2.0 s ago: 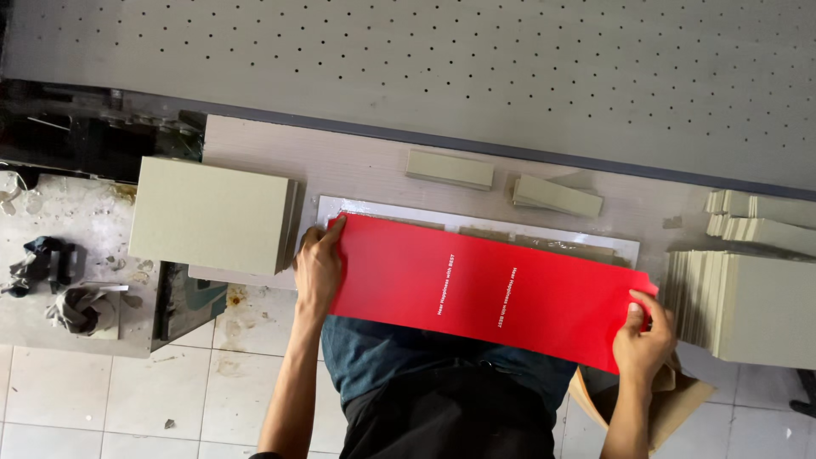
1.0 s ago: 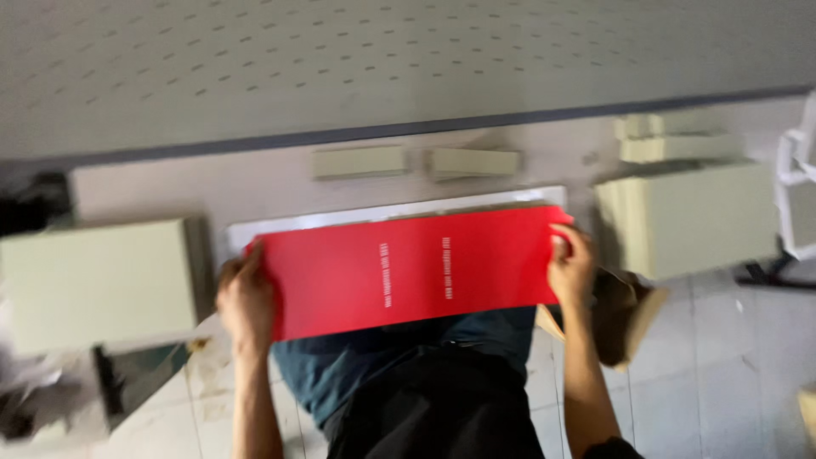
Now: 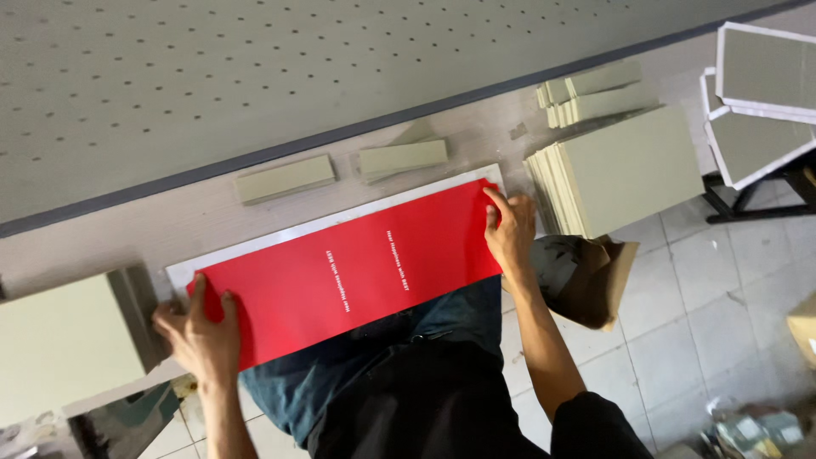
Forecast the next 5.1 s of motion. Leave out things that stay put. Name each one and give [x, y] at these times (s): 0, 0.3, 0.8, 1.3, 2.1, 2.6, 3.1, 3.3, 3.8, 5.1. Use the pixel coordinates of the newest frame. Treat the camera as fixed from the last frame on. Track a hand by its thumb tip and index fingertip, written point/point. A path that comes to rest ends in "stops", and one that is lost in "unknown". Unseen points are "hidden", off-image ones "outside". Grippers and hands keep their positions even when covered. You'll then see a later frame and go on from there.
red printed cover sheet: [363, 272] [355, 284] [348, 299] [353, 298] [357, 286] [325, 271] outside [680, 99] stops
large grey cardboard panel: [64, 347] [64, 347] [64, 347] [64, 347] [64, 347] [64, 347] [64, 347] [64, 347] [51, 369] [274, 302]
large grey cardboard panel: [630, 170] [630, 170] [630, 170] [630, 170] [630, 170] [630, 170] [630, 170] [630, 170] [685, 175] [438, 278]
left hand: [227, 296]/[201, 277] [366, 280]/[346, 248] [298, 277]/[278, 250] [334, 265]/[329, 235] [315, 352]/[313, 298] [181, 241]/[192, 233] unknown
right hand: [492, 207]/[485, 190] [371, 272]/[373, 236] [404, 231]/[424, 196] [402, 371]/[384, 340] [456, 290]/[441, 263] [497, 238]/[485, 237] [357, 90]/[366, 86] [422, 151]/[419, 130] [580, 219]/[645, 194] [405, 311]/[409, 269]

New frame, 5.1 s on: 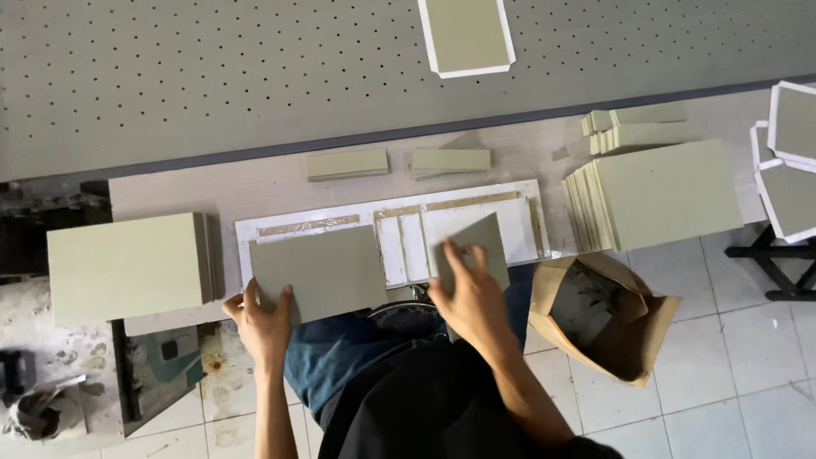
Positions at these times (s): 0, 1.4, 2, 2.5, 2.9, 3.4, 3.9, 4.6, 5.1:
large grey cardboard panel: [472, 261] [477, 240] stops
narrow grey cardboard strip: [347, 162] [347, 162] [354, 160] [356, 159] [392, 256] stops
narrow grey cardboard strip: [450, 159] [450, 159] [447, 161] [451, 178] [416, 250] [413, 250] [414, 246] [415, 254] [415, 254]
left hand: [288, 292]/[256, 285] [376, 266]/[366, 235] [355, 180]/[344, 146] [361, 180]/[348, 174] [390, 260]/[384, 275] [405, 274]/[400, 243] [401, 261]/[396, 229] [363, 237]/[349, 208] [349, 233]/[334, 203]
right hand: [437, 283]/[447, 245] [435, 236]/[445, 206] [462, 175]/[465, 150] [455, 204]/[468, 183] [409, 276]/[420, 248] [419, 275]/[412, 251] [417, 262]/[406, 234] [466, 216]/[485, 186] [474, 208]/[494, 179]

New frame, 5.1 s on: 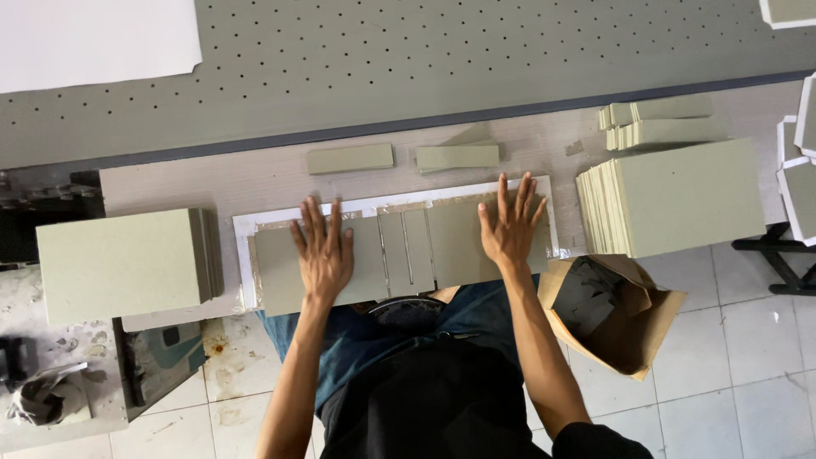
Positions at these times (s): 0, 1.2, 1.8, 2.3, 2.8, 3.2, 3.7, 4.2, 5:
red printed cover sheet: [96, 42] [125, 35] [265, 147] [470, 333] [424, 311] [393, 278] [391, 267] [388, 264] [407, 253]
left hand: [351, 232]/[335, 200] [312, 96]/[286, 47] [377, 228]/[355, 192] [305, 229]/[324, 184] [251, 234]/[219, 237] [247, 271]/[265, 251] [252, 264]/[260, 236] [253, 262]/[259, 235] [259, 246]/[257, 239]
right hand: [481, 205]/[503, 176] [502, 194]/[526, 169] [400, 205]/[384, 172] [598, 429]/[584, 362] [757, 299]/[776, 307] [566, 255]/[559, 241] [559, 247]/[552, 231] [558, 244]/[549, 227] [544, 224]/[539, 204]

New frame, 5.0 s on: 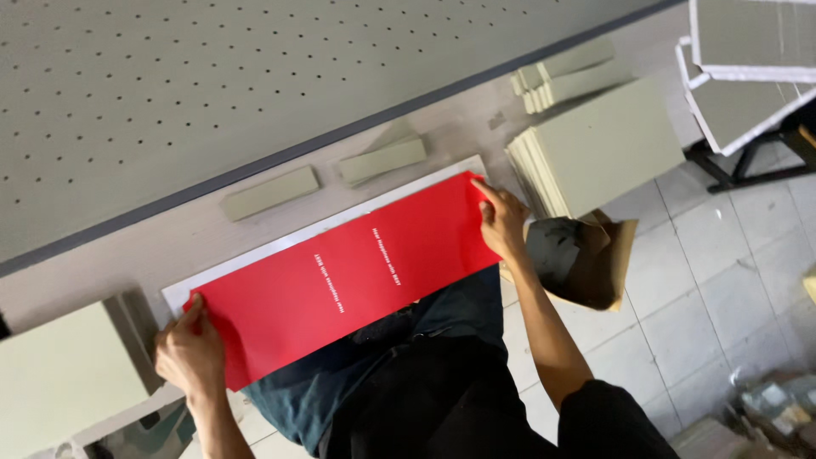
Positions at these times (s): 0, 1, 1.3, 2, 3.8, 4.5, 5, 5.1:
red printed cover sheet: [354, 274] [347, 288] [342, 288] [342, 293] outside [134, 81] stops
large grey cardboard panel: hidden hidden hidden hidden outside [62, 34] [62, 34] hidden
large grey cardboard panel: hidden hidden hidden hidden [175, 114] [208, 167] stops
narrow grey cardboard strip: hidden hidden hidden hidden outside [134, 60] stops
narrow grey cardboard strip: hidden hidden hidden hidden [73, 0] [152, 86] stops
large grey cardboard panel: [66, 380] [66, 380] [66, 380] [66, 380] [66, 380] [45, 391] [34, 439] [70, 395]
large grey cardboard panel: [609, 145] [609, 145] [609, 145] [609, 145] [609, 145] [606, 149] [635, 182] [600, 187]
large grey cardboard panel: hidden hidden hidden hidden hidden [8, 341] [75, 332] [49, 333]
left hand: [200, 307]/[195, 300] [341, 287]/[305, 259] [265, 294]/[238, 270] [327, 266]/[320, 238] unknown
right hand: [485, 202]/[475, 183] [377, 267]/[379, 229] [426, 231]/[439, 197] [388, 364]/[372, 321] [303, 106]/[313, 99] [549, 204]/[585, 162] [734, 238]/[713, 268] [677, 245]/[669, 246]

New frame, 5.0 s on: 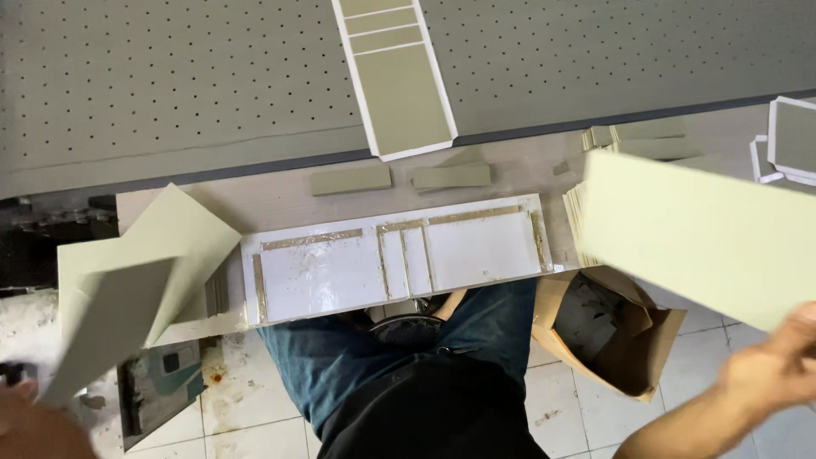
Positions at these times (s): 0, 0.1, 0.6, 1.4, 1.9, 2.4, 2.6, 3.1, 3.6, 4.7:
large grey cardboard panel: [112, 325] [154, 295] [193, 234] [306, 305] [328, 291] [329, 290] [327, 276] stops
large grey cardboard panel: [701, 240] [665, 236] [588, 250] [487, 253] stops
large grey cardboard panel: [176, 245] [164, 235] [131, 265] [165, 235] stops
narrow grey cardboard strip: [351, 180] [351, 180] [351, 180] [351, 180] [351, 180] [351, 180] [351, 180] [351, 180] [361, 174] [399, 279]
narrow grey cardboard strip: [451, 176] [451, 176] [451, 176] [451, 176] [451, 176] [451, 176] [451, 176] [451, 176] [452, 172] [422, 269]
left hand: [75, 371]/[46, 360] [93, 344]/[60, 330] [243, 291]/[216, 245] [263, 317]/[255, 314] [292, 304]/[267, 296] [382, 281]/[371, 251] [382, 271]/[373, 241] [374, 244]/[366, 213] [357, 191]/[355, 165] [398, 293]/[412, 262]
right hand: [801, 299]/[774, 329] [740, 293]/[731, 298] [649, 286]/[647, 278] [437, 281]/[453, 243] [435, 281]/[451, 245] [441, 262]/[450, 230] [439, 257]/[447, 226] [451, 211]/[462, 175] [464, 187]/[467, 165] [413, 284]/[422, 256]

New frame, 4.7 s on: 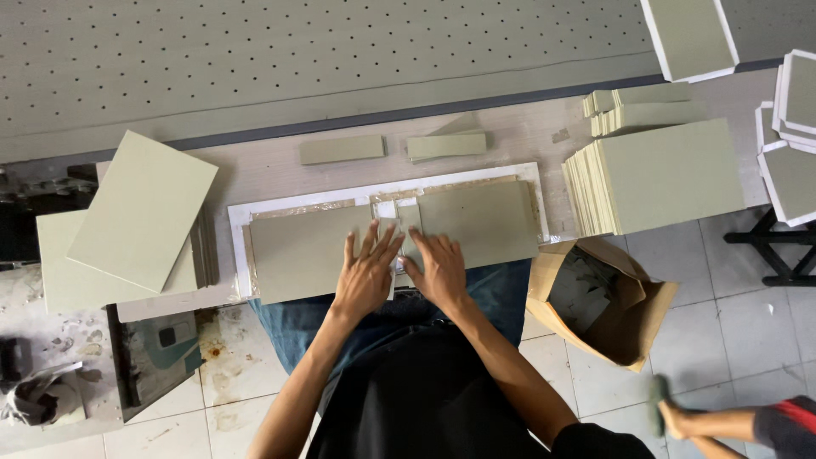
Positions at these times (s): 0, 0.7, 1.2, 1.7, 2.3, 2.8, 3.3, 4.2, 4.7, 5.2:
large grey cardboard panel: [141, 212] [141, 212] [141, 212] [141, 212] [104, 258] stops
left hand: [387, 270]/[401, 238] [397, 259]/[392, 217] [393, 247]/[395, 220] [251, 199]/[211, 172] [139, 263]/[123, 259] [368, 256]/[359, 227] [377, 254]/[366, 222] [375, 247]/[365, 220] [370, 243]/[366, 220] [370, 242]/[365, 219]
right hand: [402, 260]/[411, 232] [423, 259]/[404, 230] [421, 241]/[405, 211] [467, 239]/[481, 213] [455, 247]/[463, 217] [453, 247]/[463, 215] [441, 234]/[458, 205] [434, 232]/[448, 198] stops

